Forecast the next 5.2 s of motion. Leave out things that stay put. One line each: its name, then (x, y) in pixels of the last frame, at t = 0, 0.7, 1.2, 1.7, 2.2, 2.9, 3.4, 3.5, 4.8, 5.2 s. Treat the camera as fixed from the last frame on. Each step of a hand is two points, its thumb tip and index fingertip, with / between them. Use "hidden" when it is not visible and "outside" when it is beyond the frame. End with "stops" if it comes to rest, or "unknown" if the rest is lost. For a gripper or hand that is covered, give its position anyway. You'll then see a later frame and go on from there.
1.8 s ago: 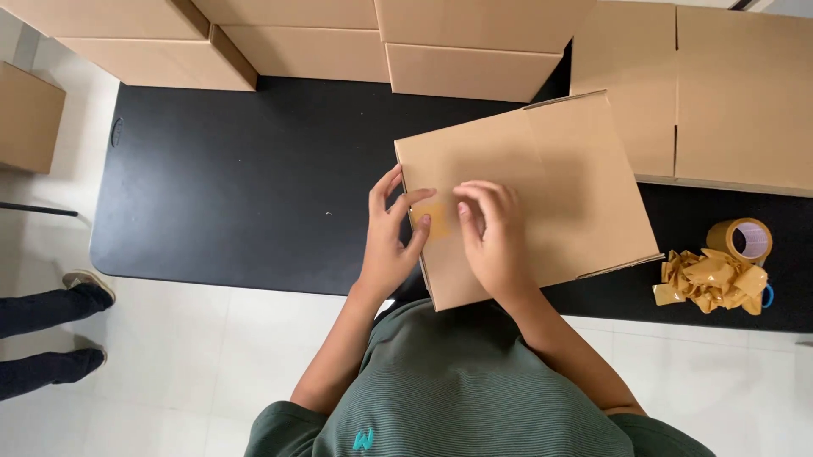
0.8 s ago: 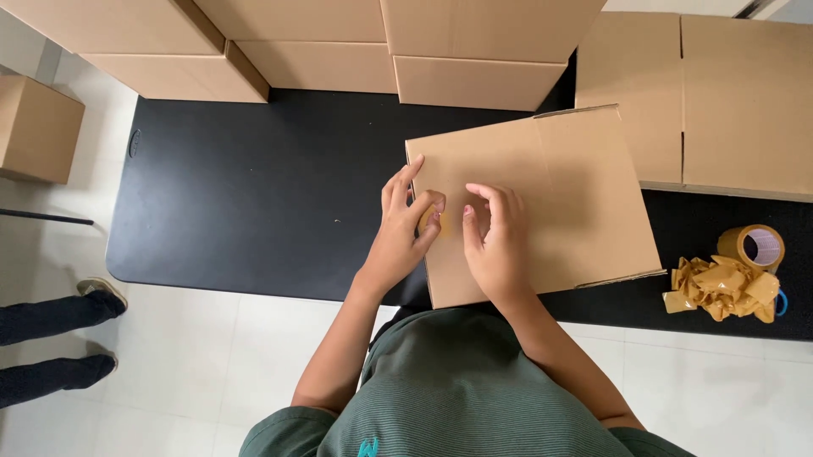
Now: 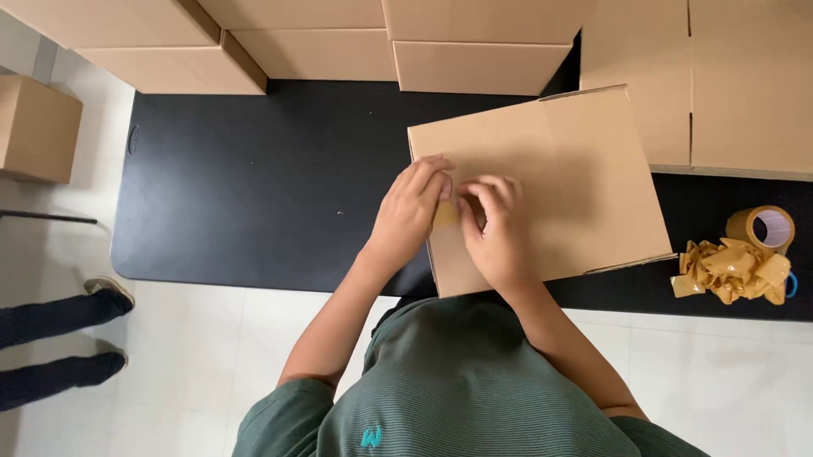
brown cardboard box: (539, 190) (535, 189) (516, 175) (507, 199) (503, 197) (502, 197) (503, 197) (502, 198) (527, 197) (539, 193)
strip of tan packing tape: (446, 211) (422, 204) (534, 177) (534, 196) (536, 194) (568, 194) (580, 193) (567, 196) (419, 163) (318, 177)
left hand: (447, 192)/(443, 195) (384, 196)/(360, 185) (401, 187)/(356, 148) (472, 217)/(422, 156) (557, 248)/(540, 148) (560, 249)/(540, 155) (549, 232)/(525, 153) (527, 209)/(507, 154) (437, 229)/(386, 173) (434, 222)/(388, 173)
right hand: (461, 200)/(461, 192) (439, 201)/(448, 198) (675, 189)/(678, 190) (671, 194)/(670, 195) (662, 191)/(674, 200) (659, 165)/(676, 168) (651, 168)/(665, 178) (639, 188)/(646, 183) (425, 183)/(438, 170) (339, 186)/(338, 171)

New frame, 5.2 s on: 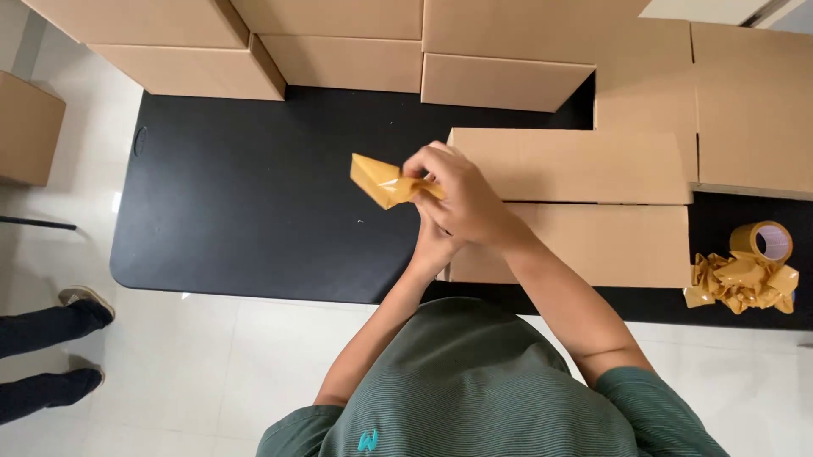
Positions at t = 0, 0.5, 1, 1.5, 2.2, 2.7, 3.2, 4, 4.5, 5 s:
brown cardboard box: (569, 206) (564, 204) (574, 203) (545, 202) (545, 202) (545, 202) (545, 202) (545, 202) (552, 208) (562, 205)
strip of tan packing tape: (387, 182) (352, 125) (523, 92) (729, 201) outside (763, 278) (788, 260) (803, 263) stops
left hand: (482, 231)/(432, 181) (484, 226)/(415, 182) (501, 213)/(435, 160) (712, 252)/(673, 169) (801, 300)/outside (748, 316)/(760, 302) (715, 326)/(718, 315) (490, 228)/(505, 207) (470, 154)/(472, 129) (475, 117)/(447, 124)
right hand: (407, 191)/(409, 176) (362, 135)/(373, 127) (523, 100)/(512, 88) (746, 213)/(726, 203) (793, 288)/outside (732, 289)/(781, 297) (732, 280)/outside (771, 239)/outside (742, 249)/(709, 263) (805, 293)/(726, 300)

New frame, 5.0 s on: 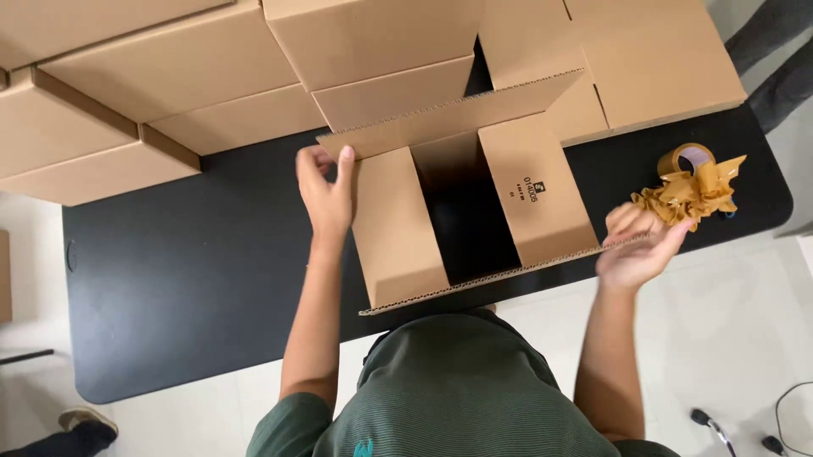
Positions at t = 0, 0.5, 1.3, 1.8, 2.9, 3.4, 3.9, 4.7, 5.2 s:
brown cardboard box: (467, 203) (460, 197) (464, 180) (465, 184) (555, 157) (721, 112) (692, 93) (630, 49) (621, 48)
left hand: (349, 152)/(328, 165) (451, 280)/(450, 261) (342, 272)/(340, 288) (407, 294)/(302, 218) (363, 324)/(398, 297) (598, 201)/(625, 188) (603, 172)/(629, 162) (550, 153)/(569, 132) (540, 147)/(564, 129)
right hand: (694, 225)/(636, 249) (510, 252)/(491, 251) (609, 180)/(609, 195) (612, 243)/(574, 201) (659, 93)/(647, 100) outside outside/(809, 122) (625, 138)/(630, 101) (612, 137)/(612, 96)

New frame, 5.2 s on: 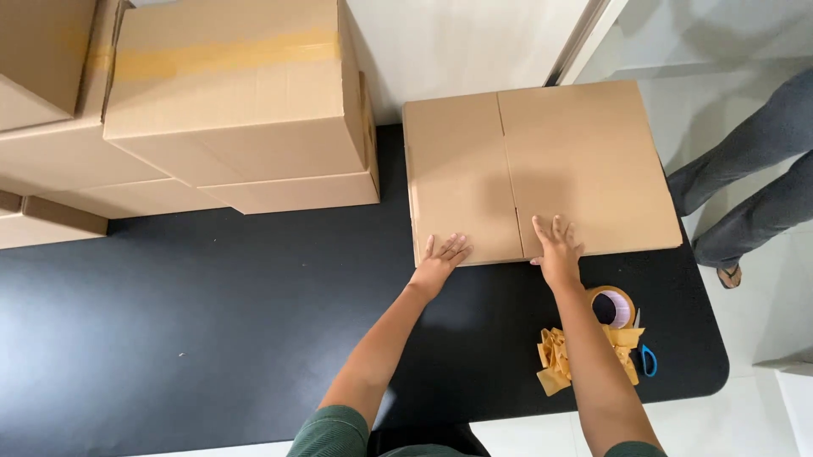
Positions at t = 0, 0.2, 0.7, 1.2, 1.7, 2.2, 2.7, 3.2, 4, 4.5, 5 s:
brown cardboard box: (235, 86) (235, 86) (235, 86) (235, 86) (224, 113) (301, 287) (316, 352) (278, 389) (254, 397) (256, 399) (263, 394)
strip of tan packing tape: (226, 56) (226, 56) (226, 56) (226, 56) (226, 56) (383, 271) (358, 340) (327, 353) (328, 350) (328, 348) (318, 362)
left hand: (448, 263)/(473, 248) (447, 265)/(472, 250) (358, 232)/(352, 212) (147, 163)/(95, 143) (123, 175)/(111, 164) (230, 366)/(234, 371) (283, 400)/(287, 394) outside/(161, 399) (183, 443)/(163, 386) stops
right hand: (534, 258)/(535, 216) (535, 260)/(534, 217) (424, 195)/(437, 174) (312, 127)/(350, 92) (289, 149)/(330, 117) outside/(175, 432) outside (292, 383)/(304, 364) (314, 362)/(310, 369) (308, 353)/(303, 356) (283, 363)/(284, 363)

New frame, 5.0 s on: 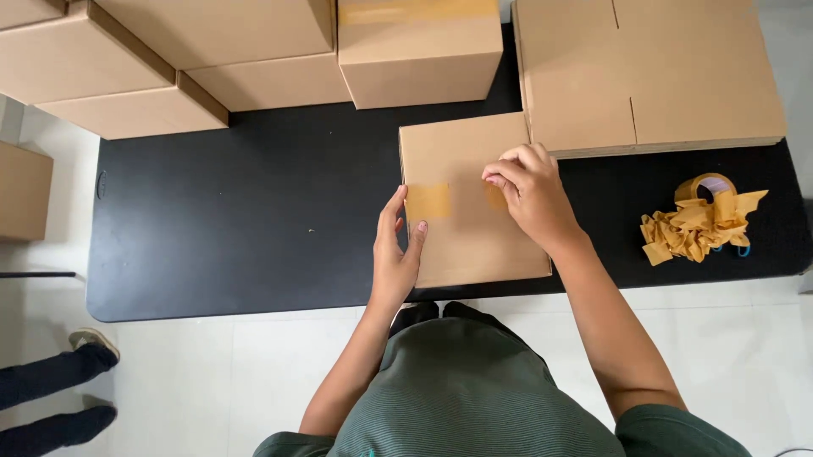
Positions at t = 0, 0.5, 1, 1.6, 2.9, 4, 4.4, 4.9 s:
brown cardboard box: (473, 201) (473, 199) (474, 198) (475, 198) (474, 200) (474, 201) (466, 200) (419, 200)
strip of tan packing tape: (495, 194) (501, 190) (505, 191) (502, 191) (536, 184) (501, 194) (538, 178) (493, 183)
right hand: (488, 177)/(488, 178) (490, 173)/(491, 178) (495, 177)/(494, 177) (489, 175)/(492, 178) (571, 138)/(555, 142) (492, 180)/(496, 180) (546, 149)/(540, 156) (499, 170)/(507, 159)

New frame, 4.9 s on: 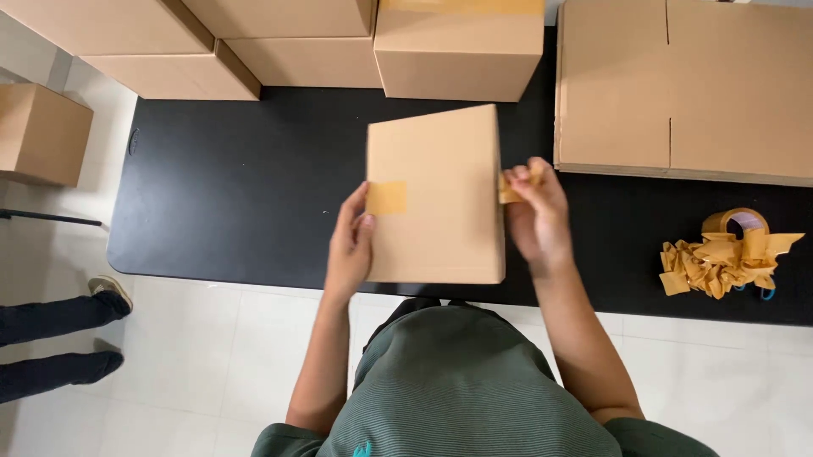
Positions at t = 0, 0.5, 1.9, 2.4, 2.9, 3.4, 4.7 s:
brown cardboard box: (434, 197) (380, 205) (423, 214) (426, 215) (423, 215) (422, 211) (442, 212)
strip of tan packing tape: (511, 189) (415, 214) (430, 214) (432, 215) (425, 214) (436, 211) (478, 203)
left hand: (367, 217)/(364, 183) (285, 220)/(286, 196) (353, 232)/(350, 184) (346, 216)/(349, 185) (344, 219)/(351, 187) (329, 262)/(344, 247) (391, 234)/(371, 185)
right hand: (520, 177)/(530, 167) (341, 185)/(362, 172) (358, 202)/(362, 195) (358, 194)/(365, 188) (360, 197)/(364, 192) (387, 185)/(394, 180) (526, 185)/(536, 181)

